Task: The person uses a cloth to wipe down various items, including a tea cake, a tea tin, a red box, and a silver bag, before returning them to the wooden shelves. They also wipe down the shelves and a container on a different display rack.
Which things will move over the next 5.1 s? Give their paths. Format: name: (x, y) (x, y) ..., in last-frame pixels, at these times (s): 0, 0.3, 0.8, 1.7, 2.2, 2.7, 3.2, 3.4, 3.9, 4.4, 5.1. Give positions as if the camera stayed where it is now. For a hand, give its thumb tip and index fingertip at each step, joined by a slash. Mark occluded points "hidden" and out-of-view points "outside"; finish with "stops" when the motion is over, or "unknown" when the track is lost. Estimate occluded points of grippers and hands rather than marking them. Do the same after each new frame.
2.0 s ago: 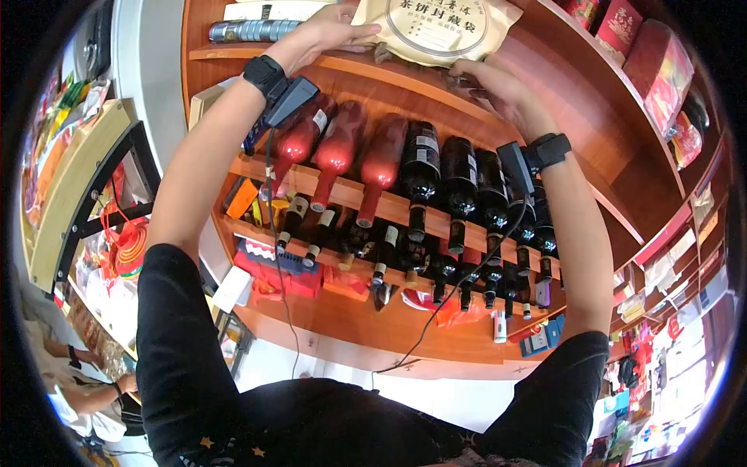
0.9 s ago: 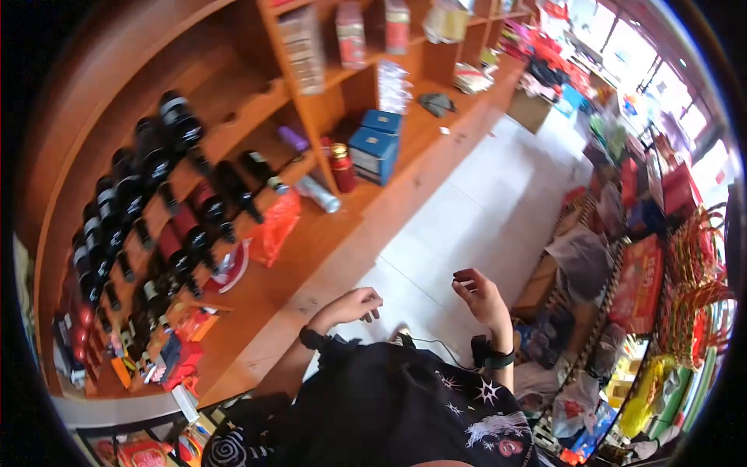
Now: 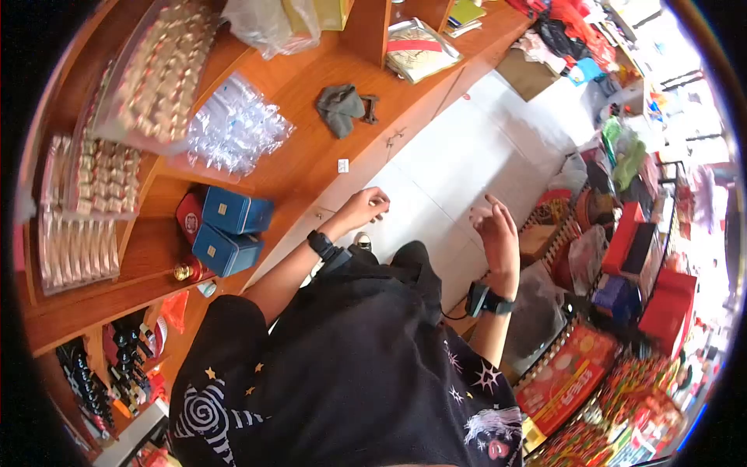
dark grey cloth: (340, 109) (340, 109) (381, 76) (428, 35) (462, 29) (480, 76) (409, 40) (400, 78) (441, 97) (390, 83) (390, 83)
round tea cake with red band: (416, 49) (416, 49) (416, 49) (412, 46) (444, 19) (446, 38) (400, 68) (374, 72) (369, 82) (349, 132) (325, 148)
left hand: (386, 205)/(386, 204) (369, 123)/(359, 120) (385, 79)/(374, 74) (415, 55)/(408, 54) (449, 35)/(439, 31) (432, 35)/(416, 37) (385, 73)/(387, 68) (354, 94)/(362, 82) (348, 104)/(350, 94) (350, 142)/(343, 138) (319, 174)/(311, 165)
right hand: (497, 209)/(486, 196) (462, 110)/(453, 110) (444, 56)/(431, 51) (433, 42)/(427, 33) (478, 21)/(456, 18) (468, 28)/(448, 34) (421, 51)/(410, 34) (408, 98)/(383, 94) (437, 76)/(427, 76) (376, 102)/(367, 105) (356, 112)/(349, 113)

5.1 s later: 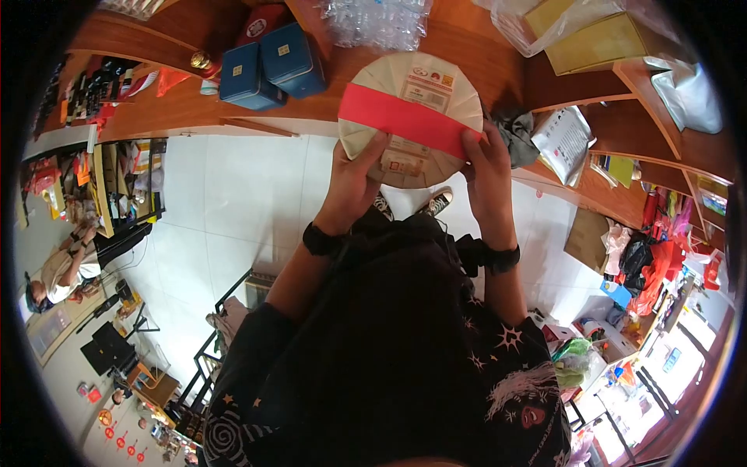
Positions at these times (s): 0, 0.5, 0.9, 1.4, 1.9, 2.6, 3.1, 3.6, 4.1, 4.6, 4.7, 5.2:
round tea cake with red band: (411, 120) (498, 128) (593, 162) (625, 193) (627, 191) (631, 192) (635, 197) (616, 190) (608, 200) (600, 219) (590, 214) (511, 167)
left hand: (379, 134)/(383, 117) (446, 132)/(451, 112) (545, 164)/(551, 140) (595, 181)/(595, 121) (552, 144)/(575, 105) (551, 152)/(566, 128) (570, 163)/(581, 130) (606, 236)/(629, 140) (568, 251)/(609, 171) (589, 228)/(620, 132) (580, 224)/(603, 149) (520, 149)/(506, 134)
right hand: (471, 131)/(465, 122) (564, 163)/(562, 138) (634, 210)/(639, 183) (663, 235)/(665, 198) (668, 239)/(662, 203) (671, 240)/(664, 210) (671, 243)/(665, 212) (648, 190)/(642, 158) (648, 199)/(636, 162) (586, 200)/(569, 176) (566, 208)/(543, 178) (570, 169)/(539, 148)

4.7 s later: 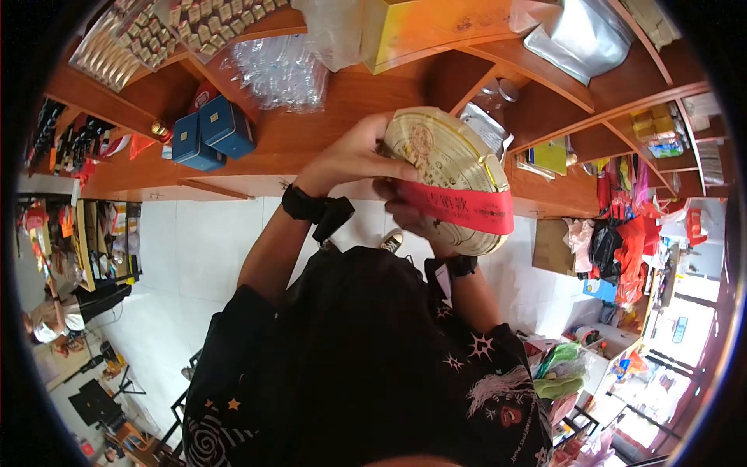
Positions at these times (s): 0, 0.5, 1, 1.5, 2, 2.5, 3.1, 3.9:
round tea cake with red band: (449, 180) (376, 169) (349, 161) (357, 158) (363, 163) (288, 221) (280, 214) (133, 276)
dark wooden display stand: hidden hidden hidden hidden hidden (387, 145) (374, 142) (150, 197)
left hand: (420, 184)/(431, 113) (364, 147)/(364, 143) (289, 147)/(299, 118) (271, 136)/(302, 119) (300, 148)/(322, 136) (261, 225)/(265, 219) (251, 225)/(254, 217) (124, 293)/(127, 281)
right hand: (429, 185)/(399, 167) (434, 153)/(409, 148) (430, 148)/(401, 129) unknown

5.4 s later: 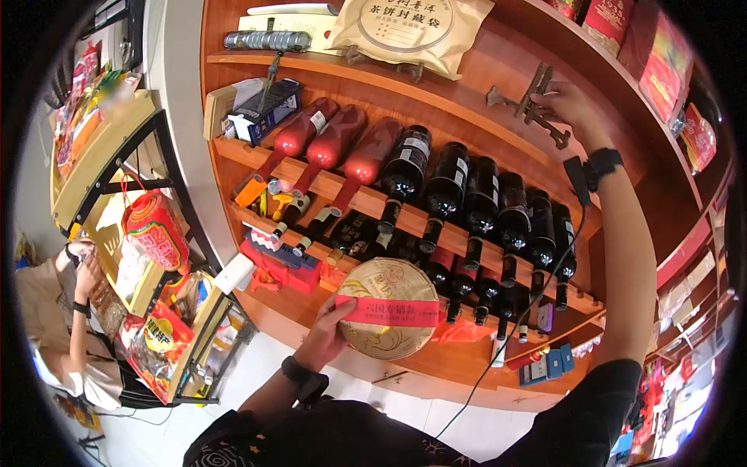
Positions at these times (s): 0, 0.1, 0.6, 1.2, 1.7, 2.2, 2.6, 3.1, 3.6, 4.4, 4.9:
round tea cake with red band: (386, 308) (382, 306) (510, 172) (545, 77) (546, 91) (539, 91) (540, 90) (568, 121) hidden hidden hidden
dark wooden display stand: (529, 105) (524, 108) (578, 145) (578, 145) (578, 145) (561, 150) (557, 150) hidden hidden hidden hidden
left hand: (353, 301)/(363, 290) (350, 298)/(359, 286) (457, 132)/(460, 119) (514, 62)/(513, 65) (510, 83)/(501, 72) (490, 106)/(482, 73) (504, 106)/(493, 84) (523, 179)/(521, 146) (489, 424)/(483, 422) (590, 420)/(585, 420) (608, 399)/(605, 397)
right hand: (532, 98)/(533, 95) (524, 98)/(526, 98) (572, 186)/(556, 165) (578, 89)/(575, 83) (573, 107)/(574, 98) (551, 138)/(579, 100) (548, 139)/(578, 103) (586, 231)/(602, 199) (530, 452)/(530, 448) (605, 431)/(601, 431) (610, 385)/(610, 388)

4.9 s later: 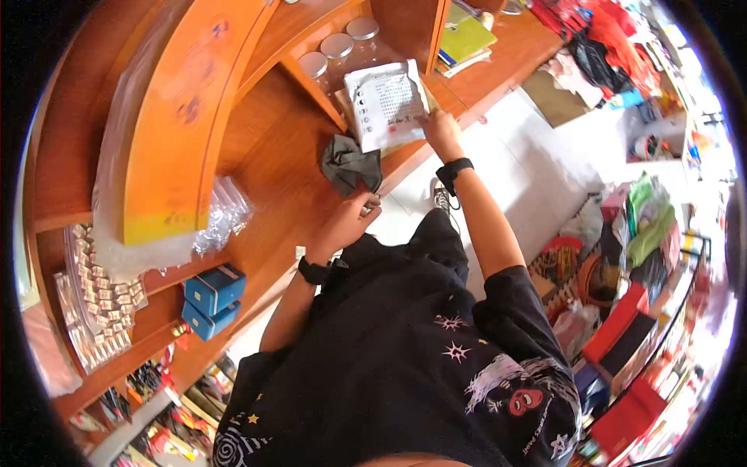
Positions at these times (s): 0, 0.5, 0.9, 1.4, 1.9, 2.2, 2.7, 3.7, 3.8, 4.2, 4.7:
dark grey cloth: (349, 165) (343, 159) (339, 155) (301, 225) (340, 193) (278, 213) (335, 206) (355, 213) (307, 209) (301, 154) (323, 205)
white printed tea pouch: (388, 105) (376, 98) (335, 211) (314, 226) (311, 229) (316, 240) (282, 198) (312, 205) (312, 205) (311, 211) (313, 203)
left hand: (381, 210)/(377, 204) (382, 100)/(384, 110) (314, 226)/(311, 219) (298, 244)/(293, 242) (293, 238)/(301, 249) (293, 232)/(296, 236) (285, 222)/(285, 217) (322, 235)/(331, 235) stops
right hand: (421, 114)/(433, 114) (410, 152)/(406, 142) (347, 172)/(332, 149) (318, 227)/(305, 214) (352, 200)/(343, 183) (281, 215)/(264, 199) (341, 200)/(337, 192) (364, 218)/(341, 209) (316, 217)/(290, 208) (301, 165)/(285, 160) (333, 209)/(313, 201)

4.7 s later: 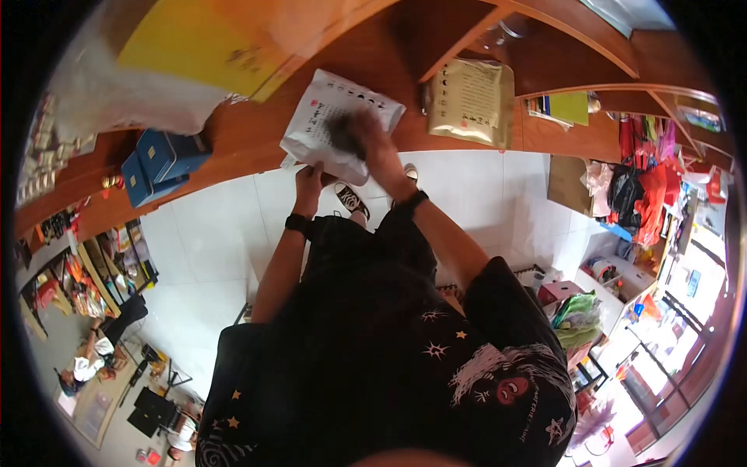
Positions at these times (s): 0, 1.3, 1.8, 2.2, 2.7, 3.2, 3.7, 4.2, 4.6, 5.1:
dark grey cloth: (345, 132) (468, 155) (451, 135) (487, 123) (485, 123) (487, 172) (486, 215) (461, 220) (457, 181) (396, 141)
white printed tea pouch: (340, 125) (319, 114) stops
brown kraft tea pouch with printed text: (470, 102) (426, 88) (425, 83) (440, 87) (432, 120) (434, 155) (430, 143) (403, 141) (395, 138) (377, 135)
left hand: (320, 161)/(330, 167) (450, 108)/(443, 105) (455, 109)/(443, 113) (469, 129)/(455, 133) (476, 156)/(457, 160) (452, 213)/(482, 199) (390, 188)/(404, 169) (376, 168)/(386, 166) (391, 164)/(391, 168) (389, 175)/(386, 170)
right hand: (360, 147)/(349, 126) (487, 120)/(480, 122) (452, 131)/(456, 109) (496, 105)/(507, 82) (497, 100)/(504, 77) (513, 157)/(481, 137) (509, 170)/(487, 151) (475, 177)/(458, 164) (456, 165)/(460, 140) (395, 104)/(389, 86)

